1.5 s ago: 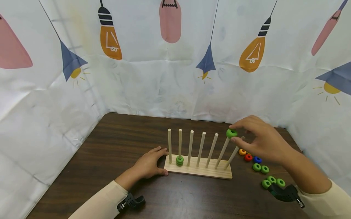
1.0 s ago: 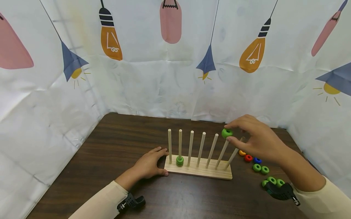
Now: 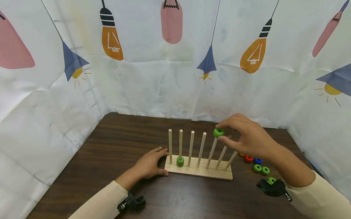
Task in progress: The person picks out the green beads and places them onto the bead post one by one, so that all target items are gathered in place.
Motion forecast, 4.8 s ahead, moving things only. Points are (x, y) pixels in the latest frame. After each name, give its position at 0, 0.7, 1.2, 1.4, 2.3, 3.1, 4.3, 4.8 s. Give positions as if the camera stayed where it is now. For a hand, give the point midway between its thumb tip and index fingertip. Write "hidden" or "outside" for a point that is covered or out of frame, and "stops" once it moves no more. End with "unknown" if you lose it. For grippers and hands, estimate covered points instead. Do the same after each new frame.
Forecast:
green bead: (219, 133) (212, 132) (207, 131) (204, 131) (196, 130) (188, 130) (180, 157) (180, 157)
right hand: (214, 136) (207, 136) (202, 135) (199, 134) (191, 134) (183, 132) (180, 132) (204, 130)

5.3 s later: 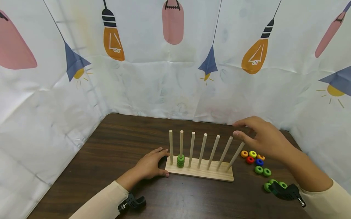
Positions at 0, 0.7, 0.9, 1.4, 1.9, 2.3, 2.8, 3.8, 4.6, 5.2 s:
green bead: (267, 187) (267, 187) (267, 187) (267, 187) (267, 187) (267, 187) (268, 187) (263, 177) (263, 157) (260, 148)
right hand: (229, 132) (255, 145) (259, 150) (260, 165) (259, 182) (259, 192) (262, 191) (259, 182) (258, 162) (256, 152)

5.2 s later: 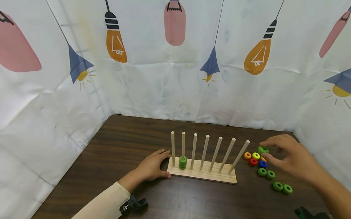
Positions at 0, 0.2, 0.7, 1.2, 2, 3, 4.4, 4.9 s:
green bead: (263, 150) (262, 148) (261, 143) (258, 140) (249, 139) (238, 137) (224, 135) (220, 135)
right hand: (259, 154) (259, 151) (257, 147) (255, 144) (246, 143) (234, 140) (220, 138) (215, 138)

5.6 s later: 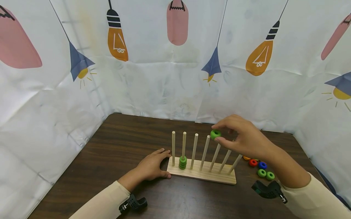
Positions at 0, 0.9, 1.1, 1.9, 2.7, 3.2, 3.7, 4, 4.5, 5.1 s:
green bead: (216, 134) (208, 134) (207, 133) (200, 133) (193, 132) (189, 130) (185, 131) (185, 131) (183, 156) (183, 156)
right hand: (210, 137) (203, 137) (202, 137) (195, 136) (187, 134) (182, 133) (179, 132) (179, 133) (184, 133) (212, 133)

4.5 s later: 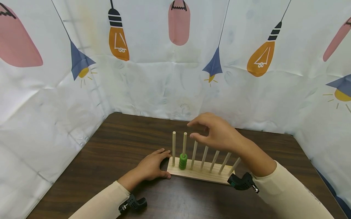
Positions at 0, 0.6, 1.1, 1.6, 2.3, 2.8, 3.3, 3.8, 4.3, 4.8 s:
green bead: hidden hidden (287, 192) (287, 192) (287, 192) (287, 192) (287, 192) (287, 190) (284, 168) (278, 155)
right hand: (185, 134) (213, 133) (239, 134) (261, 143) (274, 164) (280, 181) (281, 197) (283, 195) (280, 171) (274, 159)

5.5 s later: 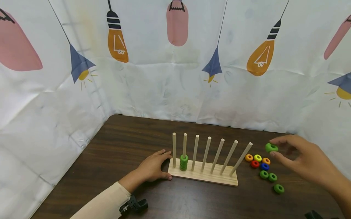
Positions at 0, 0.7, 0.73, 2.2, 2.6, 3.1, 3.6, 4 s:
green bead: (271, 148) (265, 143) (264, 143) (244, 139) (239, 139) (232, 138) (226, 137) (222, 137)
right hand: (268, 153) (261, 148) (260, 148) (240, 143) (235, 142) (228, 141) (223, 141) (218, 141)

